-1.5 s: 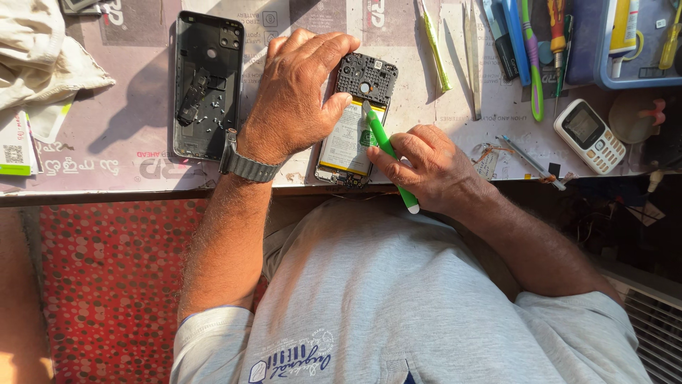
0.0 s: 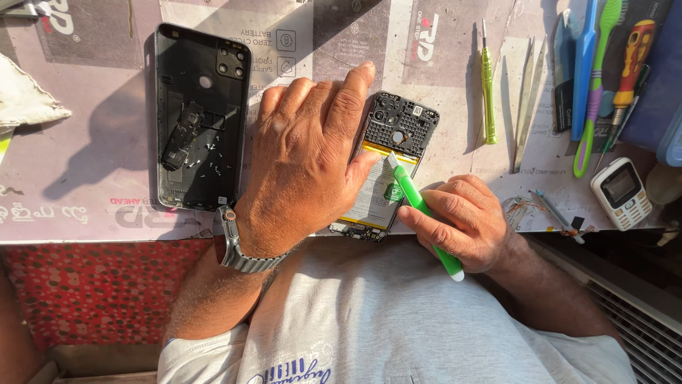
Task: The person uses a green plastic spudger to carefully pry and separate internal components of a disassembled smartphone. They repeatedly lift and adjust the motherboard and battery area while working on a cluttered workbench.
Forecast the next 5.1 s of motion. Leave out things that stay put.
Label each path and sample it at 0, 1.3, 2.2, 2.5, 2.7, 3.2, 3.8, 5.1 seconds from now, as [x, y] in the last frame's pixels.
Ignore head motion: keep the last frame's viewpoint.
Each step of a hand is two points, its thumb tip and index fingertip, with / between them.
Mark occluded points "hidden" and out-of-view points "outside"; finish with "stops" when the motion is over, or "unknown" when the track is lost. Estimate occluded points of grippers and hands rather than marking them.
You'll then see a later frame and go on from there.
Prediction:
green plastic pry tool with metal blade: [424, 215] [410, 208] [419, 228] [535, 179] [523, 171] [523, 171] [523, 171] hidden
yellow-green precision screwdriver: [487, 87] [487, 87] [487, 87] [487, 87] [487, 87] [474, 69] [513, 173] [457, 114]
opened smartphone with exposed battery: [386, 167] [388, 162] [388, 181] [390, 189] [384, 188] [378, 179] stops
left hand: [376, 155]/[367, 61] [377, 158]/[368, 65] [381, 153]/[406, 87] [384, 158]/[414, 100] [378, 155]/[407, 100] [376, 145]/[399, 91] [373, 142]/[400, 86] [373, 138]/[397, 84]
right hand: [406, 223]/[400, 208] [396, 224]/[388, 209] [407, 239]/[397, 227] [521, 183]/[504, 172] [530, 145]/[539, 143] [469, 116]/[466, 80] [480, 174]/[495, 160] [436, 116]/[482, 99]

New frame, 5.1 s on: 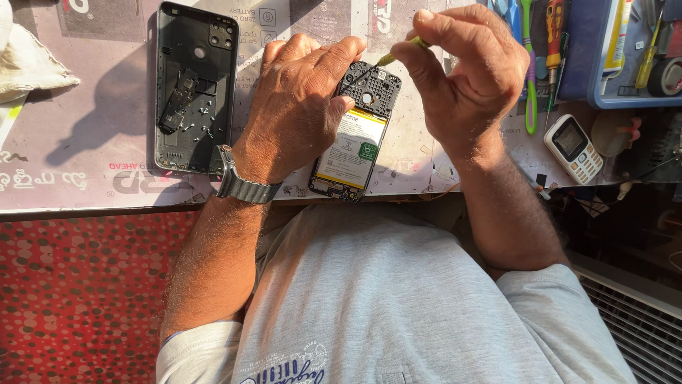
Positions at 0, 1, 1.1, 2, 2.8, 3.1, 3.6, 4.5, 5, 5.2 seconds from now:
yellow-green precision screwdriver: [407, 48] [404, 41] [403, 45] [419, 36] [424, 43] [424, 49] [426, 37] [421, 35] [428, 33] [436, 36]
left hand: [347, 100]/[360, 40] [348, 101]/[361, 41] [350, 100]/[360, 44] [353, 91]/[366, 28] [371, 97]/[365, 28] [369, 95]/[366, 37] [356, 96]/[365, 35] [352, 94]/[366, 33] [351, 92]/[364, 33] [359, 90]/[369, 33]
right hand: [391, 50]/[420, 21] [390, 49]/[402, 20] [395, 46]/[404, 20] [410, 37]/[419, 3] [412, 44]/[421, 13] [411, 44]/[418, 15] [402, 45]/[412, 9] [401, 37]/[415, 5] [409, 36]/[424, 2] [415, 39]/[433, 2]

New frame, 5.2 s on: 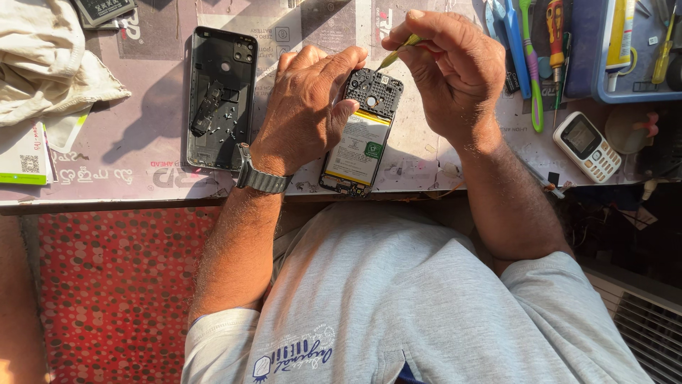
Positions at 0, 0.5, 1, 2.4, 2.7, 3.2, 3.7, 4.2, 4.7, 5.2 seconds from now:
green plastic pry tool with metal blade: hidden hidden hidden [456, 115] [449, 107] [415, 145] [404, 147] stops
yellow-green precision screwdriver: [406, 45] [403, 46] [398, 59] [499, 81] [505, 77] stops
left hand: [361, 102]/[365, 53] [354, 107]/[361, 53] [362, 92]/[347, 90] [356, 116]/[366, 77] [358, 108]/[366, 78] [349, 102]/[365, 71] stops
right hand: [400, 52]/[408, 20] [397, 55]/[407, 24] [407, 63]/[428, 25] [497, 104]/[511, 107] [448, 134]/[464, 119] [424, 158]/[429, 149] [413, 167]/[415, 159] [411, 168]/[415, 161] [410, 168]/[414, 160] [410, 168]/[407, 160]

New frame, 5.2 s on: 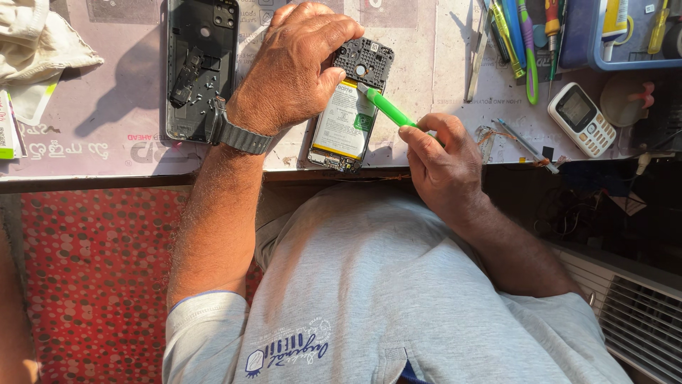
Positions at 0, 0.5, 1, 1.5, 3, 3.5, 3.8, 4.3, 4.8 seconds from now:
green plastic pry tool with metal blade: [399, 117] [402, 121] [413, 104] [432, 123] [426, 63] [426, 63] hidden hidden hidden
yellow-green precision screwdriver: [506, 36] [506, 36] [506, 36] [506, 36] [495, 87] [511, 19] [437, 28] [421, 35] [421, 34]
opened smartphone with exposed battery: [351, 106] [350, 106] [347, 126] [353, 122] stops
left hand: [341, 70]/[359, 34] [352, 79]/[360, 35] [350, 60]/[360, 41] [359, 118]/[356, 52] [362, 113]/[357, 57] [358, 110]/[355, 60] [352, 97]/[354, 61] [350, 98]/[352, 64] [346, 98]/[351, 62]
right hand: [406, 139]/[403, 129] [403, 138]/[403, 135] [416, 134]/[421, 127] [440, 139]/[449, 124] [480, 79]/[472, 54] [474, 29]/[468, 16] [413, 51]/outside [405, 58]/outside [406, 55]/outside

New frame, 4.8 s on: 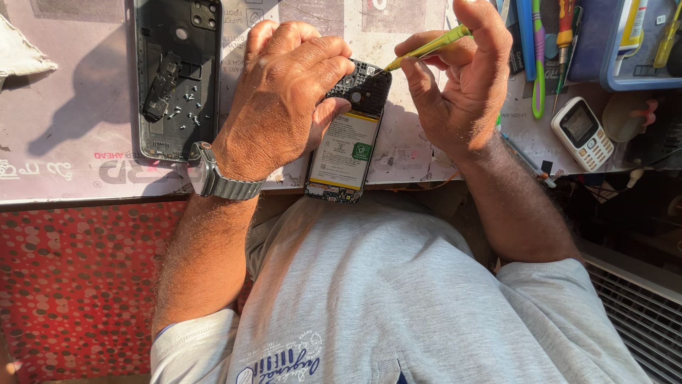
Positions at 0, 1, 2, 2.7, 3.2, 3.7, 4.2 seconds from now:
yellow-green precision screwdriver: [429, 47] [402, 63] [400, 48] [401, 39] stops
opened smartphone with exposed battery: [347, 131] [344, 134] [347, 119] [344, 116] [345, 111] stops
left hand: [338, 108]/[345, 70] [351, 112]/[347, 72] [358, 96]/[353, 54] [354, 86]/[352, 43] stops
right hand: [408, 65]/[463, 8] [393, 74]/[407, 45] [406, 44]/[410, 18] [405, 47]/[407, 20] [407, 51]/[411, 23] [406, 50]/[408, 19] [405, 50]/[407, 15]

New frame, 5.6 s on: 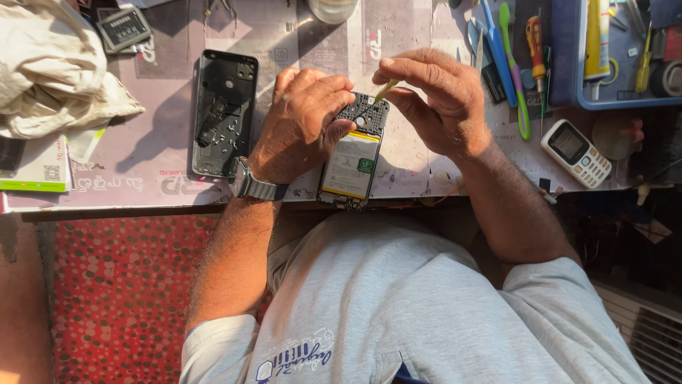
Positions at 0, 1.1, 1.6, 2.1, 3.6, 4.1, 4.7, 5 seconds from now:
green plastic pry tool with metal blade: hidden hidden [423, 94] [423, 94] [389, 158] [387, 162] stops
yellow-green precision screwdriver: [390, 85] [389, 88] [407, 74] [485, 93] [479, 94] stops
left hand: [355, 129]/[352, 98] [355, 130]/[344, 105] [296, 109]/[295, 120] [221, 127]/[207, 90] [345, 132]/[345, 109] [344, 134]/[347, 111] [339, 132]/[348, 105] [333, 131]/[348, 97]
right hand: [382, 100]/[382, 68] [394, 89]/[401, 61] [424, 64]/[448, 31] [512, 106]/[526, 81] [415, 175]/[403, 159] [412, 185]/[396, 168] stops

